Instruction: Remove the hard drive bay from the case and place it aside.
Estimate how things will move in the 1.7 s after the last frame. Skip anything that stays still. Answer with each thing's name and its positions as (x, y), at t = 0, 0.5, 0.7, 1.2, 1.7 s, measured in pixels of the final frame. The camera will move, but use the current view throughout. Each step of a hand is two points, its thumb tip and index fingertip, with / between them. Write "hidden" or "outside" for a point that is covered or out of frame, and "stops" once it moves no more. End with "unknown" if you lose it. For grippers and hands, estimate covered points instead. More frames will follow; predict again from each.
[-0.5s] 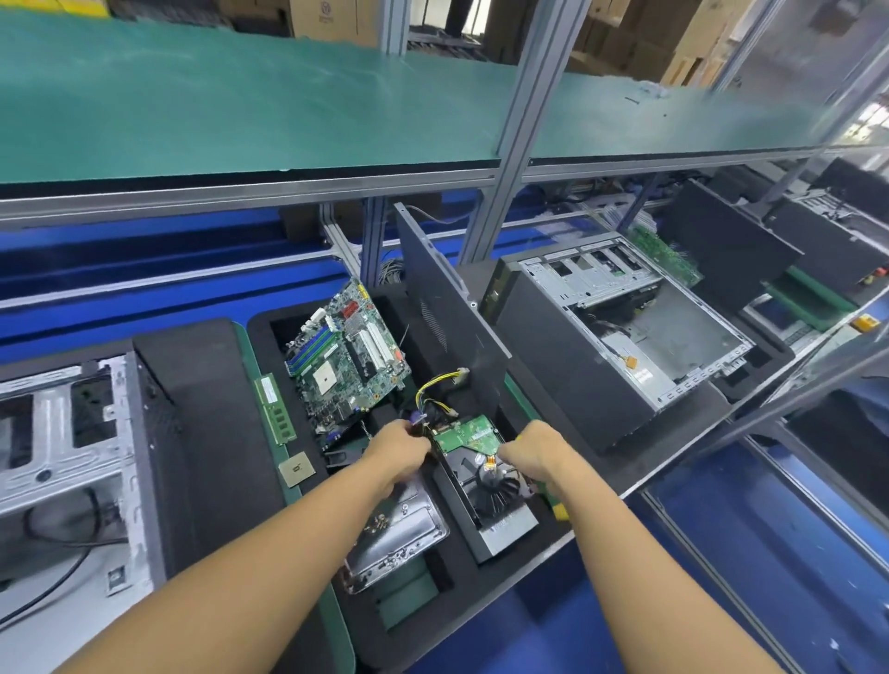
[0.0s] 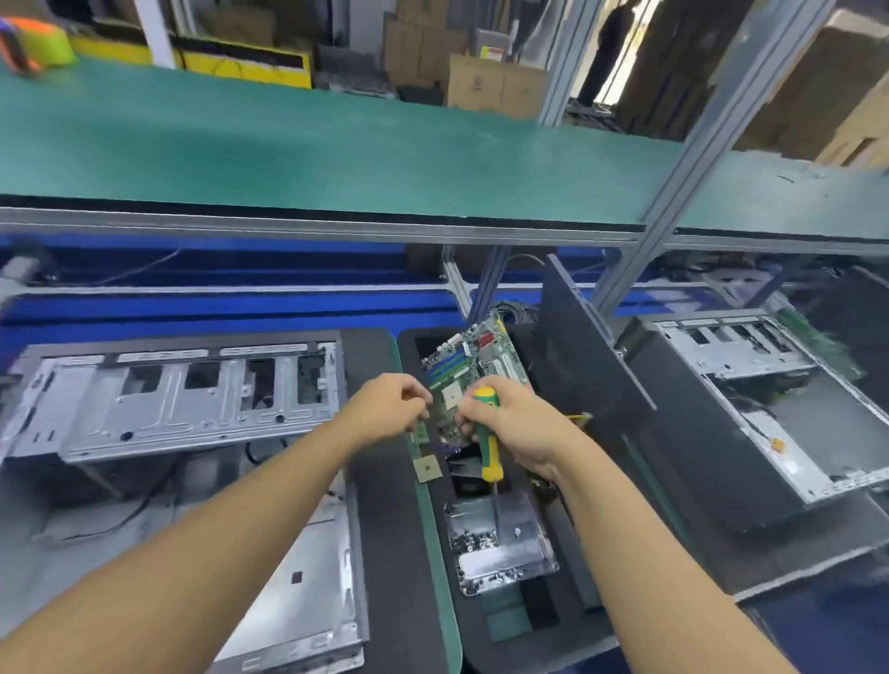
green and yellow screwdriver: (490, 452) (321, 366) (254, 396) (389, 429) (401, 538)
left hand: (416, 402)/(429, 407) (241, 423)/(252, 421) (185, 450)/(199, 446) (236, 516)/(243, 511) (330, 507)/(333, 513)
right hand: (460, 408)/(463, 410) (282, 365)/(306, 355) (229, 377)/(246, 361) (401, 429)/(398, 430) (403, 555)/(410, 524)

